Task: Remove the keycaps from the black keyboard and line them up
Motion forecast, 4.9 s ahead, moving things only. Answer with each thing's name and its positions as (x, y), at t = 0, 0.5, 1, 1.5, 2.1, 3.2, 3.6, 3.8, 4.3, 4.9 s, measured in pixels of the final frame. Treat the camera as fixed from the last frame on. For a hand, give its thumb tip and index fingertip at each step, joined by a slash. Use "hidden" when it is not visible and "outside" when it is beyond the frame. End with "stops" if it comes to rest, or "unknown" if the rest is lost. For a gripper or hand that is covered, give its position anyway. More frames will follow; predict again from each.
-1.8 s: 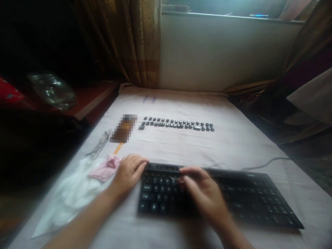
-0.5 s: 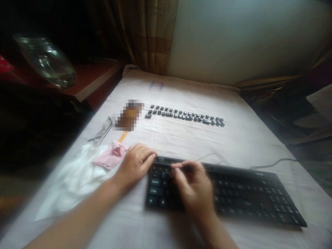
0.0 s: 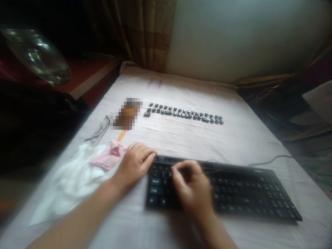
wire keycap puller with black handle: (187, 172) (181, 170) (181, 175) (181, 181) (182, 179) (180, 175) (195, 175) (196, 175) (203, 181) (207, 174)
black keycap: hidden hidden (164, 173) (164, 173) (163, 173) (163, 170) (173, 171) (174, 172) (179, 175) (156, 157)
left hand: (154, 154)/(156, 156) (154, 155)/(156, 156) (155, 155)/(157, 156) (156, 156)/(157, 157) (156, 156)/(158, 157) (155, 156)/(158, 157) (155, 156)/(158, 156) (163, 166)/(163, 161) (172, 179)/(173, 174) (161, 157)/(160, 155)
right hand: (177, 169)/(177, 170) (171, 170)/(173, 169) (170, 171)/(172, 171) (167, 181)/(168, 180) (170, 171)/(169, 179) (169, 167)/(170, 177) (180, 167)/(179, 179) (182, 167)/(181, 179) (188, 172)/(184, 180) (198, 163)/(191, 174)

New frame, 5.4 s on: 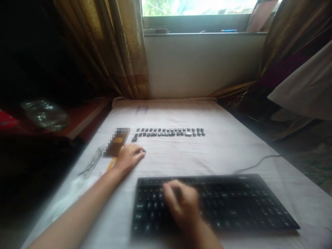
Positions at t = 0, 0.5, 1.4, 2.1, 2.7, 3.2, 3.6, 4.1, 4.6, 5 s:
wire keycap puller with black handle: (177, 191) (176, 191) (176, 191) (177, 186) (168, 196) (164, 197) (167, 198) (168, 198) (167, 196) (167, 196)
black keycap: (144, 151) (140, 139) stops
left hand: (143, 152)/(143, 151) (139, 142)/(139, 140) (138, 141)/(138, 139) (138, 175)/(141, 172) (138, 180)/(142, 178) stops
right hand: (168, 184)/(166, 195) (167, 185)/(165, 196) (167, 184)/(165, 195) (168, 186)/(165, 184) (160, 196)/(158, 196) (157, 196)/(156, 198) (159, 198)/(157, 196) (160, 199)/(157, 196) (158, 195)/(156, 196) (159, 196)/(156, 197)

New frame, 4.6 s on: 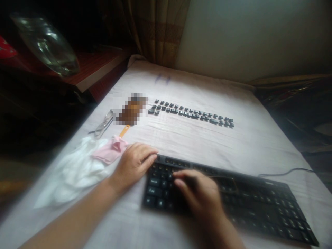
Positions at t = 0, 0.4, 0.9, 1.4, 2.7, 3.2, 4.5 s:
wire keycap puller with black handle: (190, 181) (191, 181) (191, 182) (190, 173) (202, 172) (201, 180) (214, 168)
black keycap: (171, 176) (171, 176) (171, 176) (170, 176) (178, 173) (178, 174) (159, 149)
left hand: (155, 156)/(158, 154) (155, 156)/(158, 154) (155, 156)/(157, 153) (156, 156)/(157, 154) (172, 178)/(167, 166) (173, 179)/(173, 175) (156, 151)/(155, 147)
right hand: (180, 177)/(176, 177) (180, 178)/(176, 178) (180, 179)/(176, 178) (178, 172)/(177, 174) (187, 171)/(184, 172) (187, 175)/(182, 174) (201, 165)/(198, 162)

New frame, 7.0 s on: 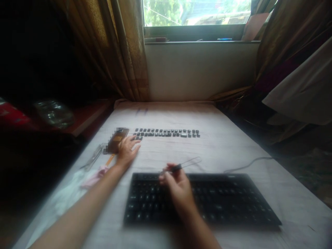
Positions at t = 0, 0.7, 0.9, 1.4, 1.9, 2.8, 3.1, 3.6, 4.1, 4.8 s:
wire keycap puller with black handle: (175, 169) (174, 175) (174, 175) (171, 183) (168, 186) (162, 193) (165, 192) (170, 187) (182, 202) hidden
black keycap: hidden hidden hidden (158, 189) (158, 189) (151, 189) (153, 190) (156, 189) (148, 188) (138, 188)
left hand: (139, 145)/(140, 143) (137, 177)/(140, 173) (136, 178)/(140, 173) (136, 178)/(140, 174) (137, 178)/(140, 174) (137, 179)/(141, 174) (137, 178)/(141, 175) (136, 178)/(140, 174) (136, 178)/(140, 174) (131, 175)/(137, 170)
right hand: (164, 171)/(167, 166) (164, 175)/(165, 176) (165, 175)/(166, 175) (160, 183)/(161, 184) (159, 183)/(159, 188) (153, 184)/(154, 195) (156, 183)/(155, 194) (162, 179)/(159, 191) (180, 187)/(170, 183) (145, 193)/(138, 188)

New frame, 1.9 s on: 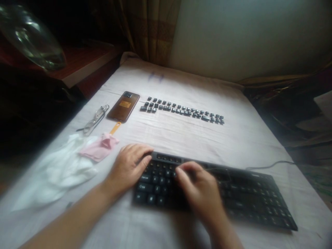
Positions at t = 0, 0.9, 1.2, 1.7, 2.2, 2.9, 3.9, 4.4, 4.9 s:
wire keycap puller with black handle: (191, 174) (187, 182) (190, 182) (199, 179) (205, 194) hidden hidden hidden hidden
black keycap: (173, 173) (168, 173) (170, 174) (175, 174) (165, 172) (152, 168) (172, 132) (173, 135) (159, 112)
left hand: (149, 156)/(153, 152) (150, 157)/(154, 152) (150, 157)/(153, 153) (149, 157)/(153, 152) (149, 156)/(153, 152) (143, 151)/(149, 147) (143, 151)/(149, 147) (143, 151)/(149, 147) (141, 149)/(147, 146)
right hand: (180, 168)/(178, 173) (175, 170)/(174, 181) (178, 169)/(175, 181) (189, 167)/(180, 178) (204, 177)/(190, 170) (162, 176)/(153, 169) (174, 135)/(173, 139) (174, 136)/(170, 135) (159, 113)/(158, 111)

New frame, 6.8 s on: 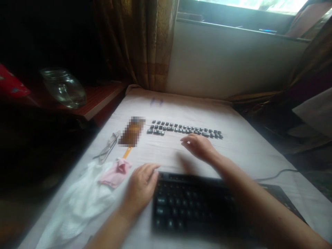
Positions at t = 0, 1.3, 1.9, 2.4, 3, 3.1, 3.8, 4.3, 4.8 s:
wire keycap puller with black handle: hidden (220, 205) (209, 181) (204, 189) (206, 188) (207, 190) (216, 197) (211, 196) (214, 204)
left hand: (155, 172)/(160, 167) (159, 173)/(160, 168) (159, 174)/(160, 169) (160, 174)/(161, 169) (159, 174)/(161, 169) (160, 174)/(161, 168) (160, 174)/(162, 170) (159, 174)/(163, 171) (163, 176)/(166, 173)
right hand: (183, 142)/(180, 143) (226, 196)/(219, 200) (202, 187)/(198, 185) (197, 192)/(192, 193) (200, 192)/(196, 191) (200, 193)/(195, 193) (204, 192)/(203, 192) (200, 192)/(200, 194) (202, 196)/(197, 199)

